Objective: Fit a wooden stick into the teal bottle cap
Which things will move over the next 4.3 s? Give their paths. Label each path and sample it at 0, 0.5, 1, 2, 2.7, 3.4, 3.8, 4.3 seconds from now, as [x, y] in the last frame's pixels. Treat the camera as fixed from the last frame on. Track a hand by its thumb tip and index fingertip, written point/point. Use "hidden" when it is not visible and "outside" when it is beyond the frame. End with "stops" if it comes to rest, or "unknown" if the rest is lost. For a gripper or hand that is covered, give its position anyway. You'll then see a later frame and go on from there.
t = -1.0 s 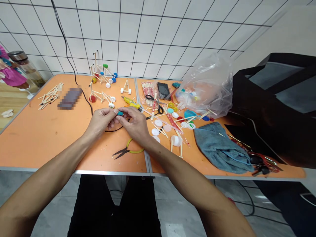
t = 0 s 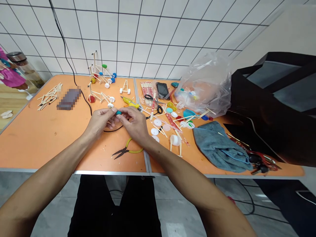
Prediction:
left hand: [123, 109]/[116, 117] [123, 111]/[117, 117] [128, 113]/[119, 118] [121, 108]/[117, 105] [120, 107]/[116, 106] [123, 109]/[118, 117] stops

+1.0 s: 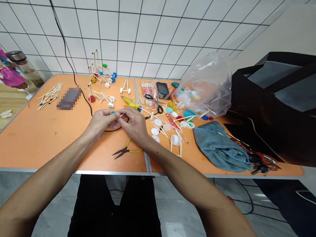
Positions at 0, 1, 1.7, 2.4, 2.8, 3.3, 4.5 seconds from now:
teal bottle cap: [114, 113] [121, 109] [120, 110] [120, 114] [121, 114] [121, 116] [114, 108]
left hand: [128, 113]/[119, 118] [121, 108]/[117, 104] [120, 107]/[117, 106] [123, 109]/[118, 116] [124, 109]/[118, 117] [126, 112]/[119, 118] [116, 103]/[114, 108]
right hand: [117, 116]/[115, 115] [119, 112]/[118, 110] [117, 112]/[117, 111] [117, 115]/[114, 113] [118, 115]/[115, 114] [118, 116]/[115, 115] [114, 118]/[111, 102]

